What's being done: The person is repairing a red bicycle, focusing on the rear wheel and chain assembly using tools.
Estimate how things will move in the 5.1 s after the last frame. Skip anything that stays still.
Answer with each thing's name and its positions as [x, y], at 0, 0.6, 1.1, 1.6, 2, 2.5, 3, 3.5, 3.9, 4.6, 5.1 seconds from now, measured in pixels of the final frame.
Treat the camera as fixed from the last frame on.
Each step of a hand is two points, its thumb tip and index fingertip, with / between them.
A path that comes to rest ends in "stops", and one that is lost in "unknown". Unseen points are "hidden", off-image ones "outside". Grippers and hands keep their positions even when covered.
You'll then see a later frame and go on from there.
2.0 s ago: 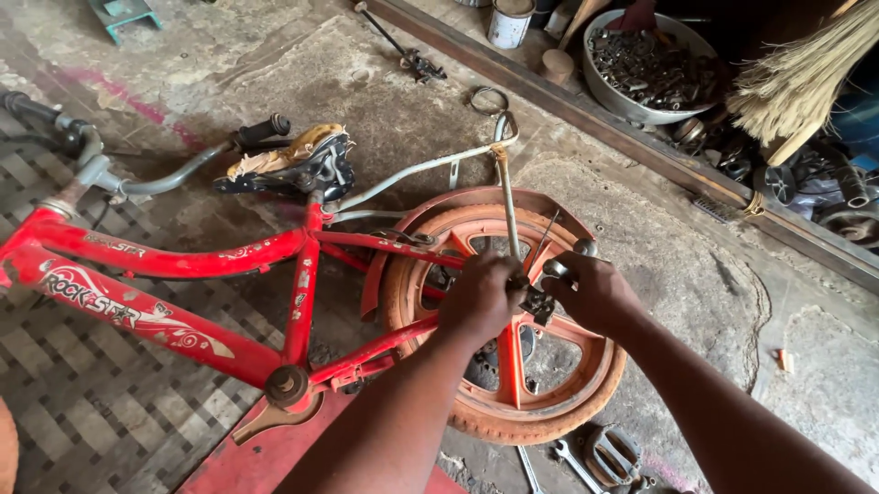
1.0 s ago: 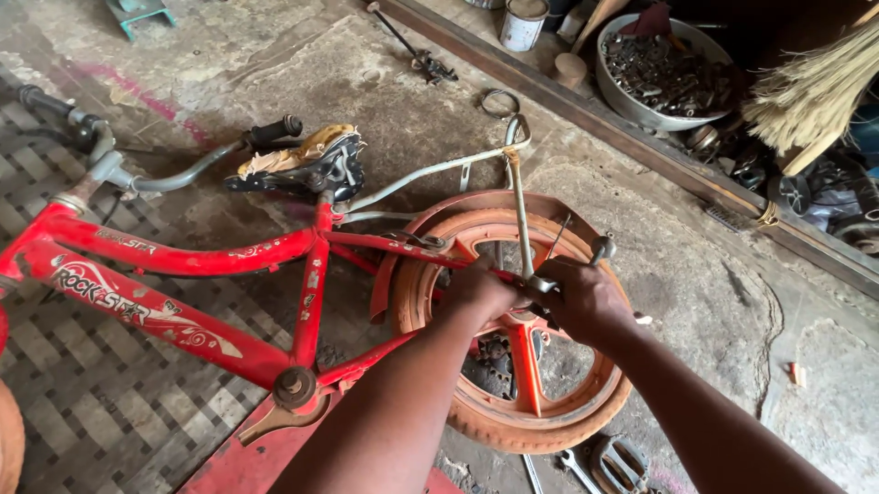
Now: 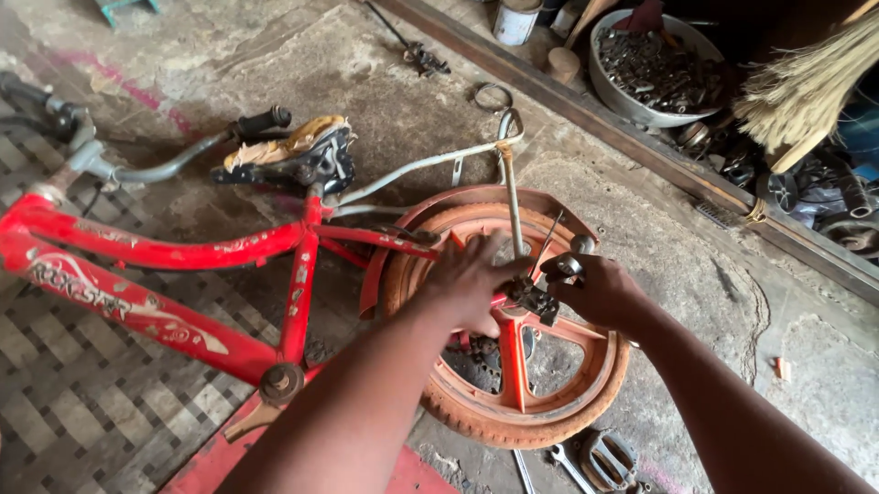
long silver ring wrench: [577, 257] [636, 317] [589, 328] [753, 362] [515, 407] [653, 346] [583, 298] [588, 345] [595, 348] [532, 226] [440, 289]
left hand: [498, 332]/[536, 254] [498, 308]/[511, 247] [513, 327]/[495, 285] [505, 301]/[490, 285] [516, 321]/[480, 287] [519, 346]/[491, 340] [512, 364]/[497, 355] [514, 367]/[499, 358] [516, 368]/[500, 359] [507, 375]/[495, 367] [510, 371]/[497, 363]
right hand: [552, 290]/[551, 274] [554, 333]/[552, 308] [581, 335]/[575, 321] [630, 352]/[616, 350] [508, 423]/[512, 392] [617, 303]/[611, 305] [554, 279]/[552, 265] [535, 294]/[529, 276] [558, 329]/[575, 325] [528, 258]/[527, 217] [456, 304]/[453, 281]

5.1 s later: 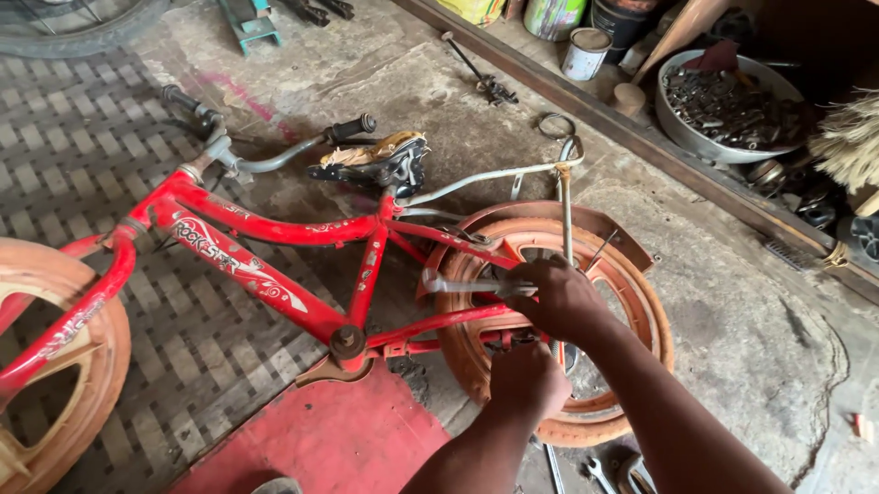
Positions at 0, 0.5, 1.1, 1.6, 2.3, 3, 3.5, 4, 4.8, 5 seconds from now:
long silver ring wrench: [494, 287] [543, 352] [633, 307] [582, 244] [497, 306] [513, 307] [616, 333] [568, 235] [617, 323] [634, 279]
left hand: [553, 375]/[541, 366] [566, 364]/[551, 349] [557, 370]/[538, 347] [550, 374]/[534, 348] [558, 376]/[533, 340] [564, 365]/[552, 321] [552, 370]/[543, 350] [555, 382]/[540, 358] stops
right hand: [508, 302]/[507, 281] [545, 337]/[535, 320] [634, 331]/[617, 319] [569, 264]/[578, 271] [516, 305]/[514, 290] [443, 322]/[451, 314] [609, 362]/[622, 381] [560, 277]/[576, 264] [609, 345]/[604, 343] [605, 288]/[618, 307]

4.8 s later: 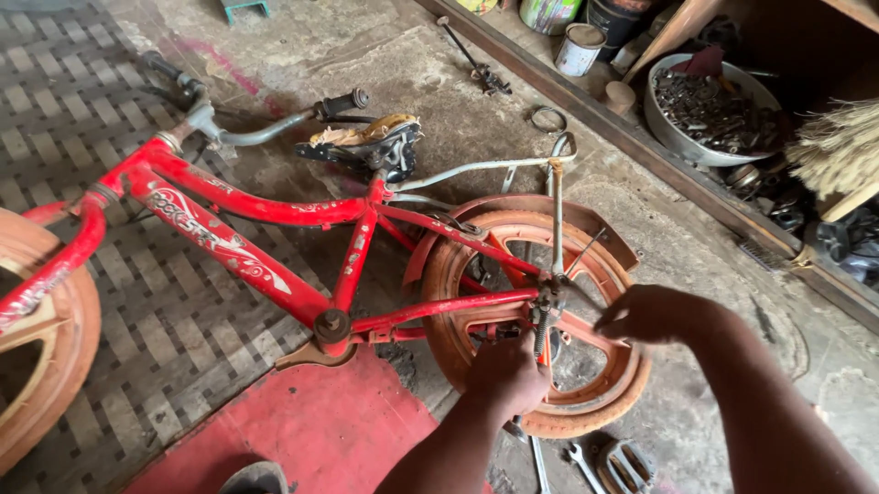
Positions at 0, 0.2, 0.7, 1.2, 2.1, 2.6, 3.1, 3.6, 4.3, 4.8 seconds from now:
long silver ring wrench: [604, 316] [623, 272] [533, 227] [480, 301] [562, 225] [475, 269] [667, 363] [635, 418] stops
right hand: [595, 337]/[591, 335] [593, 281]/[605, 300] [510, 238]/[530, 207] [493, 282]/[497, 276] [552, 259]/[555, 259] [530, 261]/[526, 257] [662, 365]/[665, 378] [553, 283]/[565, 279] [550, 287]/[552, 273] [542, 283]/[550, 276]

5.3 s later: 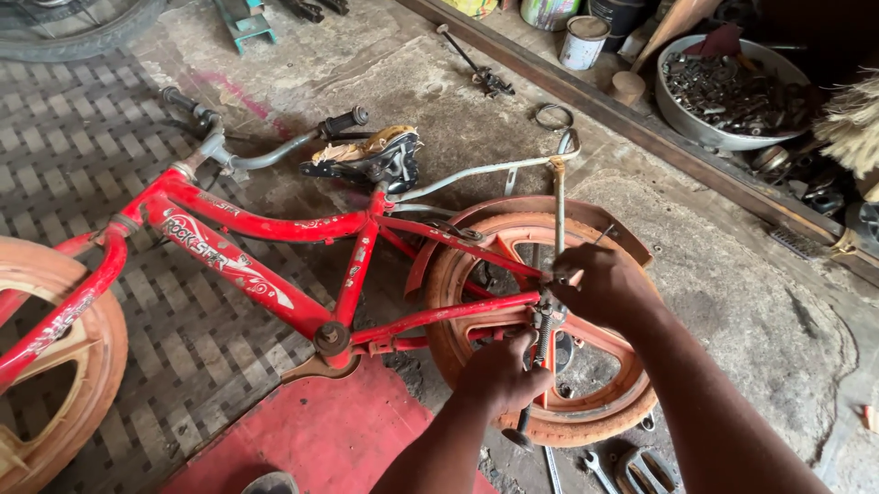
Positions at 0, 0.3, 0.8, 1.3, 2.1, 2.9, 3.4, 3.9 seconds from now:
right hand: [551, 283]/[557, 274] [554, 284]/[556, 280] [556, 284]/[552, 280] [552, 287]/[548, 280] [565, 273]/[571, 270] [555, 292]/[563, 282] [569, 259]/[565, 272] [564, 260]/[569, 274]

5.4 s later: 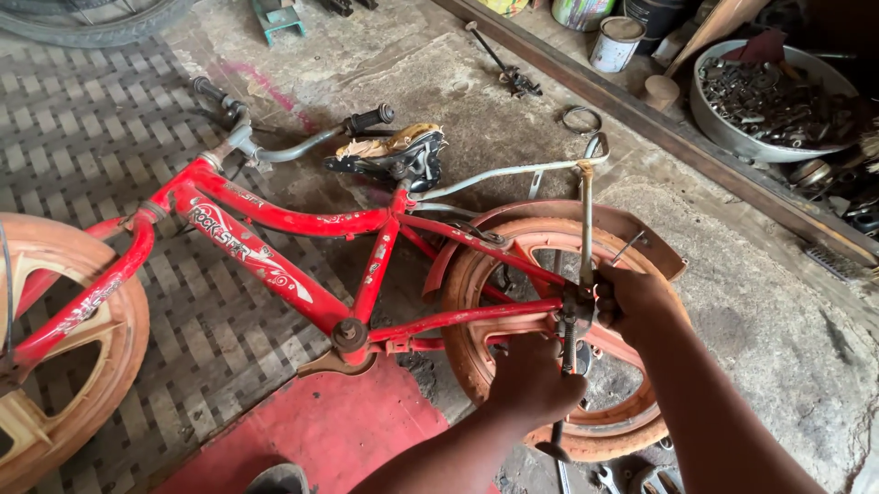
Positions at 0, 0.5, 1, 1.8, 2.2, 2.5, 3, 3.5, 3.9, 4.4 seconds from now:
red bicycle: [380, 255] [380, 255] [380, 255] [380, 255] [380, 255] [380, 255] [380, 255] [380, 255] [379, 253] [381, 188]
metal kickstand: [569, 361] [570, 348] [585, 370] [675, 394] [721, 446] [605, 460] [619, 485] stops
left hand: [571, 381]/[553, 355] [546, 375]/[558, 356] [573, 404]/[560, 398] [688, 411]/[662, 394] [624, 344]/[620, 342] [575, 314]/[569, 305] [364, 264]/[362, 252] [295, 252]/[288, 248] [309, 242]/[296, 257] [223, 81]/[259, 98]
right hand: [601, 264]/[594, 277] [607, 260]/[608, 273] [594, 286]/[607, 301] [696, 410]/[684, 343] [723, 449]/[704, 443] [661, 442]/[643, 430] [561, 335]/[567, 322] [396, 354]/[394, 306] [375, 358]/[396, 330] [342, 116]/[398, 167]

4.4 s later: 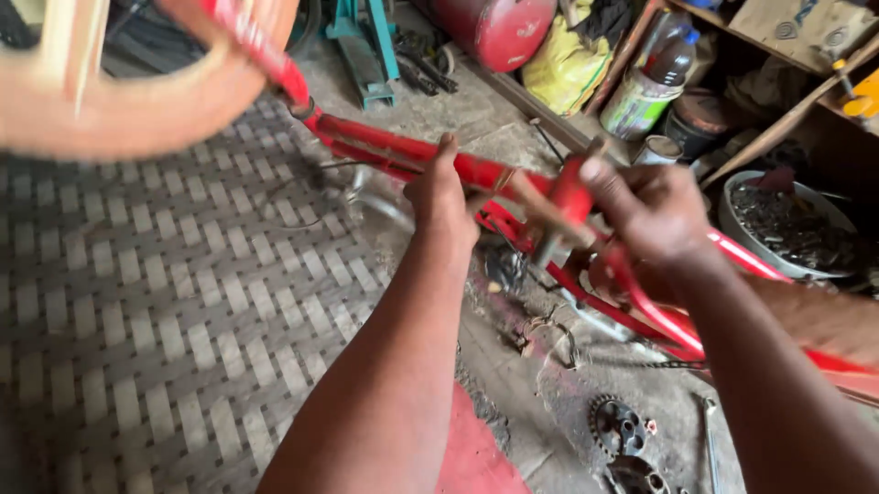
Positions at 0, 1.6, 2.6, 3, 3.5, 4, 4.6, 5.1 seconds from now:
red bicycle: [549, 233] [550, 206] [505, 202] [530, 203] [536, 189] [519, 176] [510, 180] [515, 183]
left hand: [445, 139]/[448, 154] [309, 78]/[242, 94] [109, 39]/[110, 46] outside [812, 165]/[783, 118] [752, 160]/[734, 85] [747, 157]/[720, 100] [749, 161]/[727, 93]
right hand: [580, 177]/[590, 218] [644, 174]/[667, 136] [581, 159]/[595, 125] [685, 162]/[711, 118] outside [802, 306]/[810, 281] [786, 291]/[766, 292] [714, 308]/[705, 299]

